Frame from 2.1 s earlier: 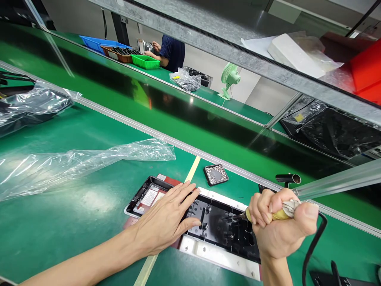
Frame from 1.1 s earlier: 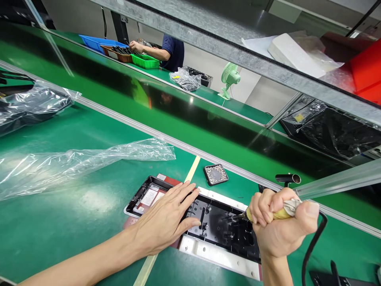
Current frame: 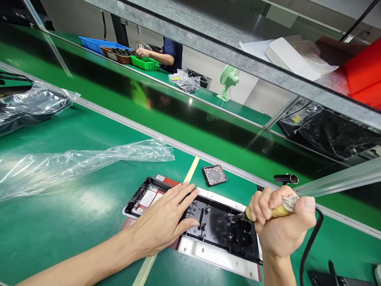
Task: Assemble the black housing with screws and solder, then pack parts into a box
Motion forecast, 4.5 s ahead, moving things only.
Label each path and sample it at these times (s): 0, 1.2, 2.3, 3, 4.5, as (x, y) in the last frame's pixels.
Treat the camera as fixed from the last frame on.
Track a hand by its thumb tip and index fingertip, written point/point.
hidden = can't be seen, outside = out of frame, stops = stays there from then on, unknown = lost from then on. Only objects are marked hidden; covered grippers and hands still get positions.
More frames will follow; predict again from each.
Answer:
yellow-handled corded soldering iron: (270, 212) (258, 218) (238, 217) (238, 215) (244, 220)
left hand: (195, 220)/(199, 192) (192, 210)/(200, 192) (192, 211)/(199, 192) (222, 192)/(228, 197) (229, 195)/(224, 215)
right hand: (304, 191)/(276, 209) (311, 191)/(270, 221) (250, 191)/(230, 213) (246, 202)/(218, 179) (240, 206)/(218, 215)

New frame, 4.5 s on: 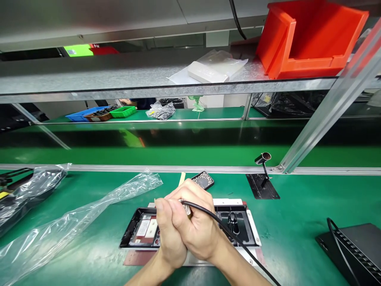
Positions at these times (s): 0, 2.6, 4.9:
yellow-handled corded soldering iron: (187, 210) (178, 203) (181, 203)

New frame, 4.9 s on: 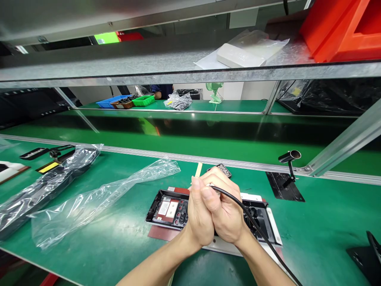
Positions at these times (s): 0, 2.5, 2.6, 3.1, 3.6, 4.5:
left hand: (204, 191)/(206, 191) (201, 185)/(216, 189) (200, 183)/(219, 191) (199, 181)/(215, 190) stops

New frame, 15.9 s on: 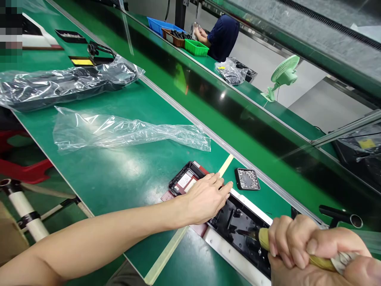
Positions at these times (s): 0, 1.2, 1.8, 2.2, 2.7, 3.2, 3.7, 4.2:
left hand: (228, 196)/(231, 184) (225, 194)/(229, 187) (224, 194)/(230, 185) (225, 194)/(230, 185) (227, 196)/(230, 185) (227, 195)/(230, 186) (235, 204)/(231, 183) (236, 211)/(232, 183)
right hand: (372, 264)/(312, 256) (379, 280)/(319, 268) (379, 280)/(314, 268) (370, 269)/(311, 267) (369, 277)/(311, 267) (378, 279)/(311, 269) stops

